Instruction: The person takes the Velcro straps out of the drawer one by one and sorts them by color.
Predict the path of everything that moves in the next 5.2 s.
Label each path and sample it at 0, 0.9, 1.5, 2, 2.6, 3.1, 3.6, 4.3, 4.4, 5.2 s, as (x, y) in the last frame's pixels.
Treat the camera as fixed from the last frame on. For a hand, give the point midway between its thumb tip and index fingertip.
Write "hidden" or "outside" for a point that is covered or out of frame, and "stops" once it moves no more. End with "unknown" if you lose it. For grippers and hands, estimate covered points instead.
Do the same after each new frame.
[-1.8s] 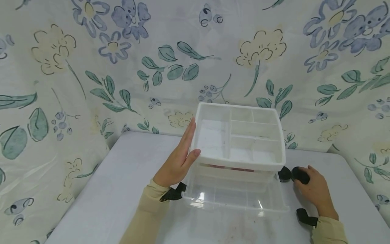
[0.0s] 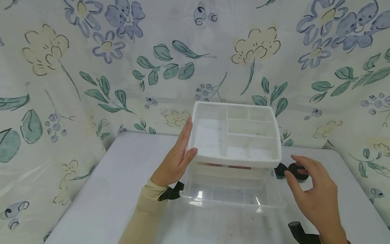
clear plastic drawer: (233, 189) (233, 189) (233, 189) (233, 189) (233, 189) (232, 189) (232, 184) (232, 179) (231, 178) (231, 173)
right hand: (278, 163) (260, 188) (246, 204) (230, 213) (223, 210) (224, 208) (224, 199) (225, 189) (225, 188) (224, 176)

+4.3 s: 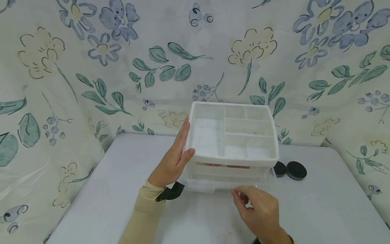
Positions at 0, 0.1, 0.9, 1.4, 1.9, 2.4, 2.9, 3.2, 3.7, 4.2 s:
clear plastic drawer: (230, 179) (229, 178) (229, 173) (230, 170) stops
right hand: (224, 190) (223, 189) (222, 177) (222, 173) (218, 184) (215, 189) (213, 188) stops

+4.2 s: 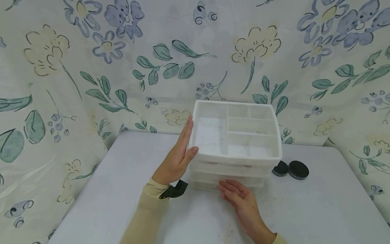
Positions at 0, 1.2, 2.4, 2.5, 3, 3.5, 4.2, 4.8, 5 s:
clear plastic drawer: (228, 179) (228, 185) (229, 192) stops
right hand: (215, 184) (216, 195) (216, 210) (216, 211) (215, 216) (214, 220) (225, 202) (231, 185) (231, 186)

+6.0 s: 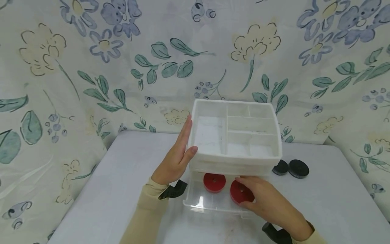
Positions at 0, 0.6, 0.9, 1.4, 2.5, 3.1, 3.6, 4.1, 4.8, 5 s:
red Velcro strap roll: (242, 192) (242, 192) (241, 192) (241, 191) (249, 194) (264, 195) (273, 193) (282, 187) (285, 180) (285, 178)
right hand: (226, 191) (226, 192) (225, 192) (225, 191) (235, 194) (248, 195) (259, 194) (268, 188) (272, 180) (271, 178)

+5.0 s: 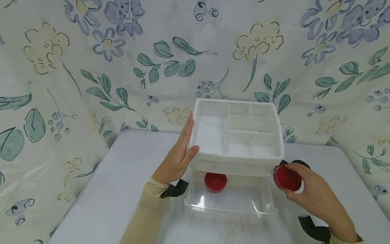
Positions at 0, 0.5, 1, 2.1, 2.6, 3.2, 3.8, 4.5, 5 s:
red Velcro strap roll: (287, 178) (285, 177) (284, 179) (282, 182) (281, 183) stops
right hand: (273, 178) (271, 175) (269, 178) (267, 182) (267, 182) (267, 184) (269, 181) (279, 174) (271, 176)

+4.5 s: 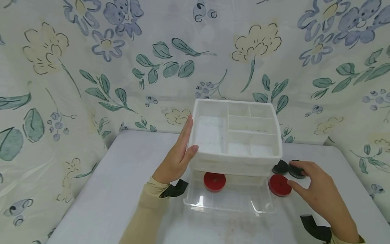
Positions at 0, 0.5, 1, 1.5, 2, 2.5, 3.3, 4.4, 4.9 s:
red Velcro strap roll: (215, 181) (215, 181) (215, 181) (215, 181) (215, 181) (215, 181) (215, 181) (218, 189) (218, 188)
right hand: (277, 173) (269, 176) (250, 183) (236, 186) (223, 185) (213, 188) (206, 186) (208, 194) (206, 191)

